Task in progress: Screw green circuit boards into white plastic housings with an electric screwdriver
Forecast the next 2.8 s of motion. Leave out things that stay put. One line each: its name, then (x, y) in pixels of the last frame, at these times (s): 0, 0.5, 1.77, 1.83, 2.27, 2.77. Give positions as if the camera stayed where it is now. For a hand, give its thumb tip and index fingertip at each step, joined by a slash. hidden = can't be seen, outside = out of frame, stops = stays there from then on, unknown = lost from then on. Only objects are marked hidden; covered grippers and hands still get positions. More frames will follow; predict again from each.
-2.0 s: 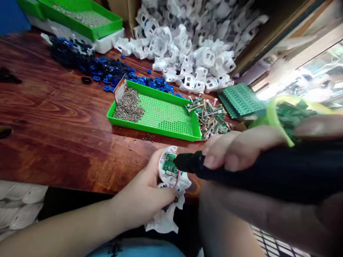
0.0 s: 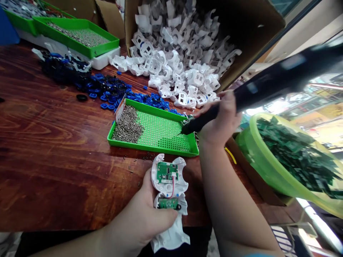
black electric screwdriver: (255, 91) (293, 217) (298, 170) (299, 168) (259, 88) (244, 90)
white plastic housing with wired boards: (170, 200) (169, 196) (167, 196) (166, 195) (169, 192) (170, 191)
left hand: (187, 211)/(170, 167) (183, 210)/(165, 165) (185, 206)/(162, 165) (187, 211)/(162, 166) (184, 199)/(172, 172) (186, 197)/(173, 173)

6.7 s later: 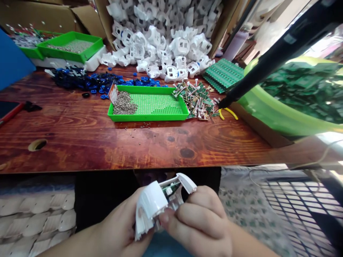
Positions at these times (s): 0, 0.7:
white plastic housing with wired boards: (160, 201) (172, 202)
left hand: (152, 223)/(168, 188) (159, 217)/(177, 199)
right hand: (169, 220)/(163, 218) (186, 215)/(175, 206)

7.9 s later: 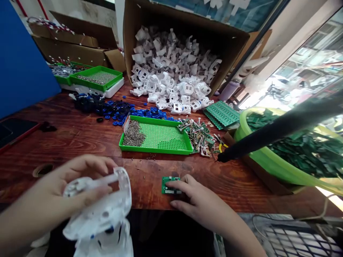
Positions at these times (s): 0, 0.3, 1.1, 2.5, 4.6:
white plastic housing: (103, 220) (123, 245) (142, 213) (138, 222) (115, 204)
square green circuit board: (171, 186) (178, 185) (172, 206) (141, 206) (111, 184)
left hand: (116, 188)/(103, 176) (126, 224)/(136, 214) (150, 210)/(146, 184) (138, 208)/(139, 194) unknown
right hand: (176, 201)/(167, 187) (181, 197)/(175, 187) (178, 219)/(175, 212) (148, 207)/(145, 200) (124, 208)/(122, 207)

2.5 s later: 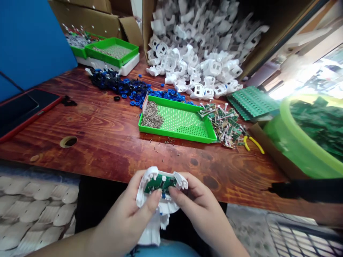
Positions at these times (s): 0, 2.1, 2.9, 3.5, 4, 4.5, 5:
white plastic housing: (160, 201) (139, 180) (152, 180) (179, 174) (178, 168) (185, 168) (185, 168)
square green circuit board: (160, 186) (132, 162) (155, 160) (184, 159) (181, 155) (175, 157) (175, 157)
narrow green circuit board with cable: hidden hidden hidden (219, 143) (224, 174) (200, 214) (188, 209)
right hand: (172, 189)/(166, 181) (149, 187)/(146, 185) (233, 152)/(231, 148) (216, 143)/(214, 143) (228, 182)/(223, 172) (214, 237)/(205, 225) (197, 221)/(204, 211)

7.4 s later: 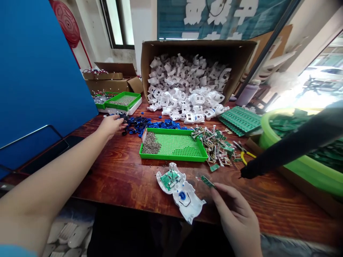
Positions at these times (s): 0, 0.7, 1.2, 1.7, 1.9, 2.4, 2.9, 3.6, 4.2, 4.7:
narrow green circuit board with cable: (207, 182) (198, 247) outside outside outside outside (193, 255) (190, 250) (186, 246) (184, 244)
small black plastic piece: hidden (185, 248) (178, 253) outside outside outside (182, 246) (180, 242) (176, 238) (174, 237)
left hand: (126, 117)/(127, 118) outside/(195, 252) outside/(185, 250) outside outside outside outside (189, 255)/(188, 253) (184, 247)/(182, 248) (182, 249)/(182, 246)
right hand: (211, 193)/(213, 184) outside/(216, 256) outside outside outside outside outside outside/(196, 253) outside/(193, 249) outside/(194, 249)

